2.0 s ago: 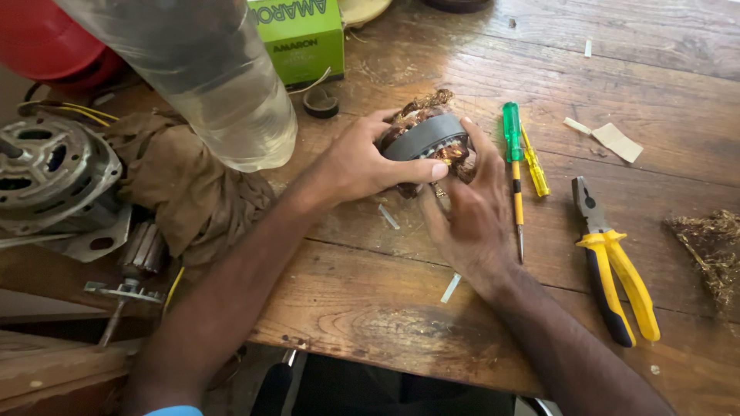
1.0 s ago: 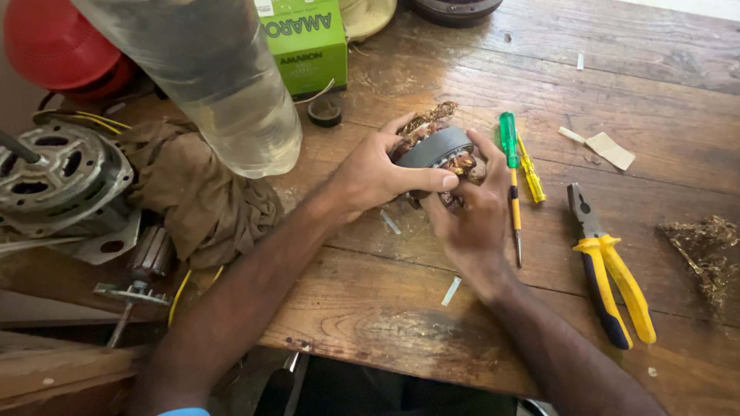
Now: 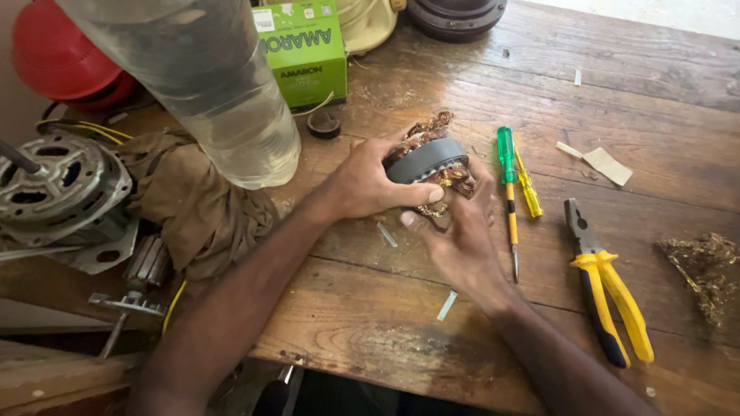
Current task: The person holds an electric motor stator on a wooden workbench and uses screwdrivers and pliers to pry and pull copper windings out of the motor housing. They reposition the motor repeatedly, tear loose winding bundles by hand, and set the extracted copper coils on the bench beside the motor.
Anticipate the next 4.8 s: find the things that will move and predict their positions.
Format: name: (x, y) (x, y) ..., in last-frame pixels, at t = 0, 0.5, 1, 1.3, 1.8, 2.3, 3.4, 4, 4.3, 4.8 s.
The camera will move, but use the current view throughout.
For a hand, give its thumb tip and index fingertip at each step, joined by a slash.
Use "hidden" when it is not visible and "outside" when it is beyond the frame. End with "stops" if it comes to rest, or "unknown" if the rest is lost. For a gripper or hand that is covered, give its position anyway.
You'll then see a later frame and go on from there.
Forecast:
grey motor stator with copper windings: (429, 163) (430, 166) (434, 173) (429, 172) (437, 168) (441, 172) (444, 180) (444, 181) (442, 176) (435, 172)
left hand: (435, 198)/(434, 137) (439, 199)/(438, 145) (434, 206)/(431, 160) (429, 210)/(413, 139) (449, 203)/(413, 150) (463, 209)/(427, 156) (454, 224)/(428, 155) (457, 217)/(463, 141) (451, 214)/(471, 146) (438, 188)/(455, 145)
right hand: (401, 224)/(418, 185) (401, 222)/(418, 186) (400, 226)/(415, 201) (418, 208)/(422, 197) (445, 190)/(473, 182) (457, 194)/(473, 139) (454, 216)/(485, 151) (438, 205)/(494, 141) (438, 203)/(483, 140) (436, 211)/(465, 136)

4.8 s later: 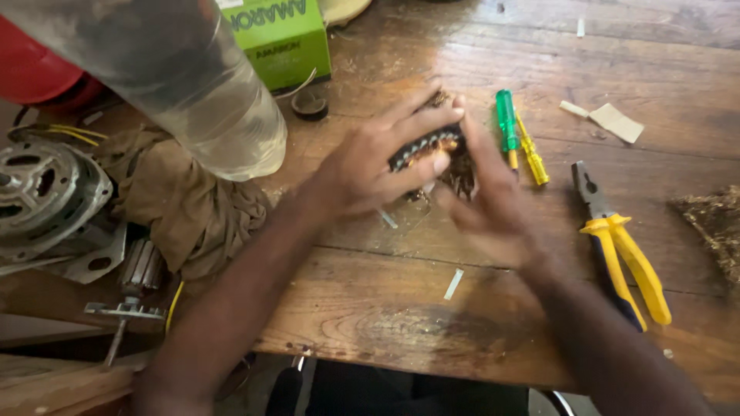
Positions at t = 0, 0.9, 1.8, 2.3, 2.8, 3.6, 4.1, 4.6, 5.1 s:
grey motor stator with copper windings: (431, 146) (429, 149) (417, 137) (412, 142) (422, 150) (433, 162) (437, 152) (448, 154) (460, 152)
left hand: (436, 162)/(451, 115) (435, 149)/(446, 104) (421, 146)/(398, 126) (406, 155)/(406, 137) (428, 184)/(420, 151) (400, 170)/(401, 107) (418, 176)/(400, 147) (410, 190)/(396, 168) (400, 187)/(391, 172)
right hand: (435, 187)/(461, 104) (433, 202)/(434, 178) (427, 199)/(427, 176) (412, 207)/(423, 188) (401, 209)/(419, 160) (442, 221)/(446, 207) (468, 179)/(469, 148) (453, 191)/(466, 111) (629, 83)/(608, 48)

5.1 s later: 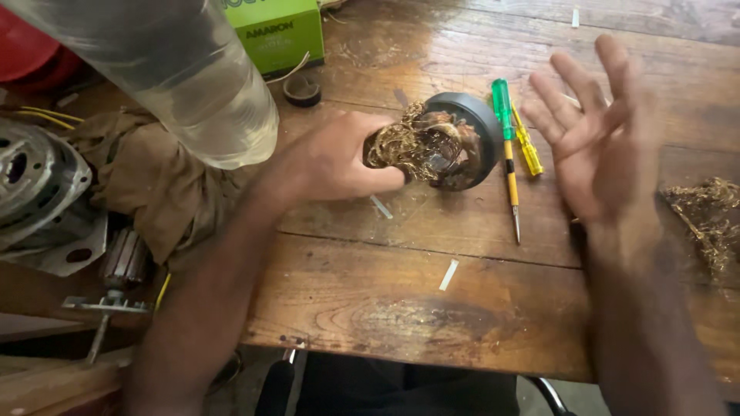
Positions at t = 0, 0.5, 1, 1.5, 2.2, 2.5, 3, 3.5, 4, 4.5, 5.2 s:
left hand: (396, 176)/(386, 162) (426, 166)/(420, 94) (430, 181)/(423, 171) (431, 189)/(410, 182) (430, 193)/(437, 145) (435, 193)/(438, 144) (421, 187)/(423, 164) (423, 191)/(432, 162) (429, 191)/(430, 158) (462, 201)/(452, 97) (425, 174)/(454, 94)
right hand: (629, 72)/(605, 38) (463, 150)/(485, 94) (449, 166)/(480, 97) (425, 185)/(460, 110) (428, 187)/(462, 114) (430, 188)/(460, 109) (462, 151)/(486, 97) (467, 154)/(485, 97) (459, 157)/(490, 116) (497, 126)/(501, 144) (442, 180)/(503, 95)

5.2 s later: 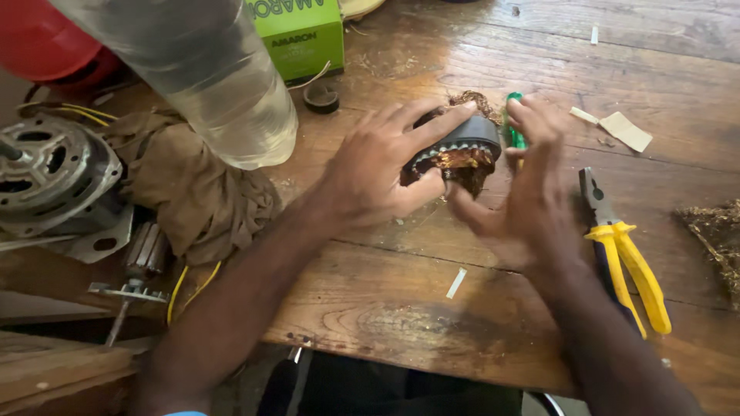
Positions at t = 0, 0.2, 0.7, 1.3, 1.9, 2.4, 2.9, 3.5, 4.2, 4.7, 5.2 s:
grey motor stator with copper windings: (456, 148) (456, 149) (452, 146) (440, 141) (443, 143) (445, 143) (443, 143) (437, 143) (425, 152) (427, 149) (432, 149)
left hand: (436, 183)/(468, 106) (442, 186)/(471, 113) (422, 181)/(466, 105) (451, 158)/(424, 121) (440, 158)/(440, 148) (437, 165)/(415, 162) (447, 164)/(439, 164) (432, 164)/(432, 160) (427, 189)/(403, 143) (433, 166)/(407, 128) (436, 171)/(419, 133)
right hand: (454, 189)/(517, 109) (453, 178)/(497, 98) (461, 176)/(496, 97) (434, 199)/(450, 177) (422, 206)/(438, 161) (431, 205)/(436, 168) (426, 221)/(430, 163) (414, 220)/(425, 165) (417, 221)/(425, 185) (417, 221)/(422, 183) (433, 210)/(446, 193)

